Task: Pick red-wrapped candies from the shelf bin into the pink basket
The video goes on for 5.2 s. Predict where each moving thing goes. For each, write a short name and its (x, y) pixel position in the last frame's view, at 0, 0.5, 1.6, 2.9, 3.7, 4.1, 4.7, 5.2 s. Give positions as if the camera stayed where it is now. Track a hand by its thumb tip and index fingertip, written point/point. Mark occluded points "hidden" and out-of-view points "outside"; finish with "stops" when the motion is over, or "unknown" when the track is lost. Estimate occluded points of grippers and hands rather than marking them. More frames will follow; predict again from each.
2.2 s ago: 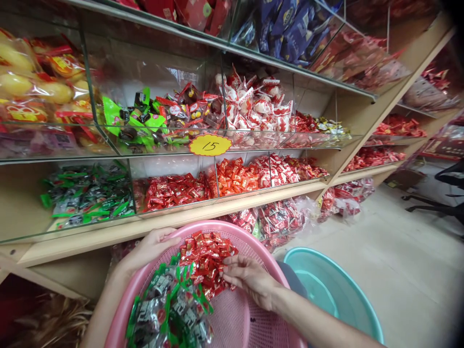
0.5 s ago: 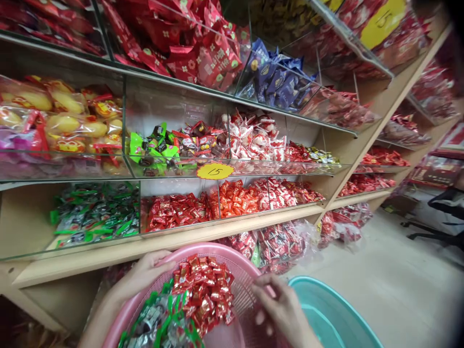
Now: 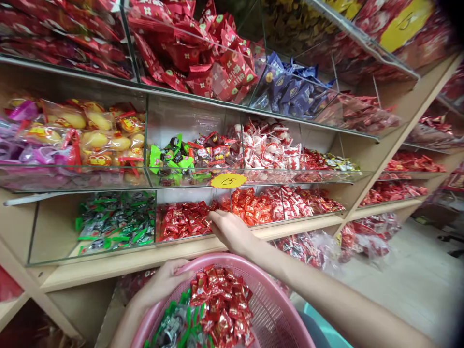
pink plastic basket: (221, 314) (212, 299) (225, 314) outside outside outside outside outside
red-wrapped candy: hidden hidden (216, 232) (240, 271) (246, 286) (239, 309) hidden hidden
right hand: (214, 224)/(209, 224) (210, 206)/(207, 207) (221, 222)/(223, 229) (249, 272)/(248, 267) (251, 294)/(250, 276) (238, 315)/(243, 310) (233, 313)/(233, 310) (240, 319)/(235, 311)

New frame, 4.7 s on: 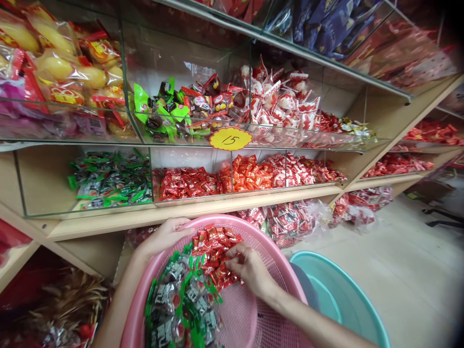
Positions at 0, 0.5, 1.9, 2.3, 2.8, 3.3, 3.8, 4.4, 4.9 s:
pink plastic basket: (218, 295) (218, 298) (222, 292) (222, 290) (224, 288) (217, 278) (211, 278) (220, 296) (216, 305)
red-wrapped candy: hidden hidden hidden hidden hidden hidden hidden (216, 208) (236, 236)
right hand: (228, 262)/(228, 260) (234, 267)/(230, 261) (287, 271)/(284, 265) (289, 272)/(296, 290) (287, 268)/(292, 285) (188, 186)/(185, 186) (173, 180)/(171, 183) (222, 203)/(224, 205) (243, 239)/(239, 228)

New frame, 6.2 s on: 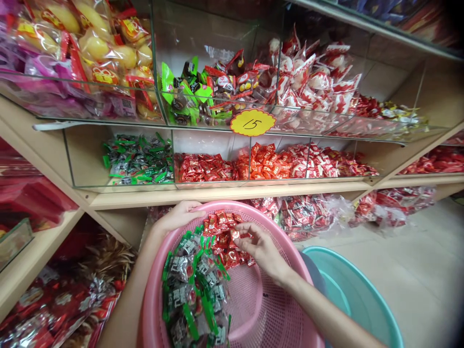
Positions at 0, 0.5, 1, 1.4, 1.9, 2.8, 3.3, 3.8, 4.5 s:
pink plastic basket: (232, 285) (233, 286) (233, 285) (232, 284) (229, 276) (226, 250) (224, 249) (226, 252) (224, 255)
red-wrapped candy: (235, 235) (246, 236) (238, 239) (237, 238) hidden hidden hidden hidden hidden
right hand: (237, 241)/(237, 230) (249, 247)/(246, 229) (238, 245)/(236, 231) (237, 244)/(238, 232) (237, 240)/(241, 234) (218, 170)/(220, 166) (217, 171)/(219, 167) (221, 173)/(218, 167) (227, 184)/(224, 185)

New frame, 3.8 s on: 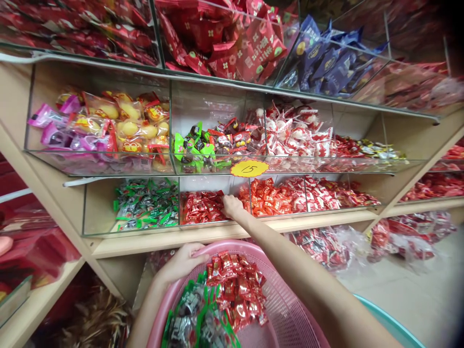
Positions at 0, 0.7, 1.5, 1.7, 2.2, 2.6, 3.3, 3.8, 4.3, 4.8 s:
pink plastic basket: (236, 307) (233, 312) (237, 332) (237, 330) (240, 337) (241, 340) (240, 340) (242, 343) (240, 336) (240, 323)
red-wrapped candy: hidden (228, 219) (240, 261) (242, 254) (243, 259) (239, 290) hidden hidden hidden hidden
right hand: (225, 211)/(222, 204) (232, 228)/(229, 228) (248, 262)/(243, 253) (251, 266)/(248, 250) (252, 267)/(255, 253) (241, 297)/(244, 285) (224, 310)/(230, 307) (228, 311)/(232, 313) (227, 306)/(231, 314) (225, 206)/(222, 203)

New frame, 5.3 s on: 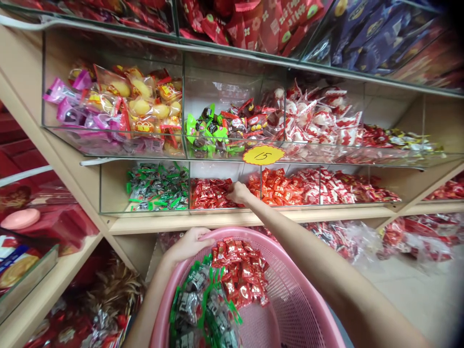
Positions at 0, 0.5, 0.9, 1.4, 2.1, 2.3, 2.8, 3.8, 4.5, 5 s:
pink plastic basket: (245, 298) (246, 298) (246, 298) (245, 299) (247, 309) (248, 312) (247, 313) (247, 303) (243, 296) (243, 297)
red-wrapped candy: hidden hidden (234, 186) (244, 202) (241, 226) (236, 251) hidden hidden hidden hidden

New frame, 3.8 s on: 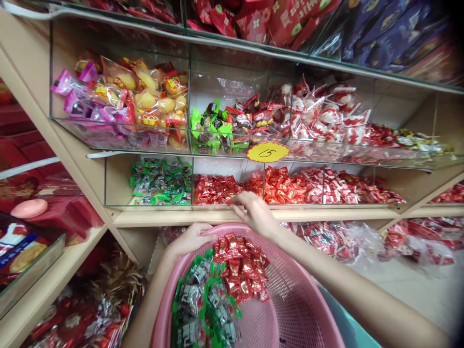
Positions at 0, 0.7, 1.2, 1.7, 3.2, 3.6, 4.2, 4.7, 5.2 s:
pink plastic basket: (246, 297) (243, 290) (243, 291) (244, 295) (242, 309) (242, 310) (244, 311) (243, 311) (242, 296)
red-wrapped candy: hidden hidden hidden (235, 200) (243, 281) (241, 275) (245, 266) (245, 264) hidden

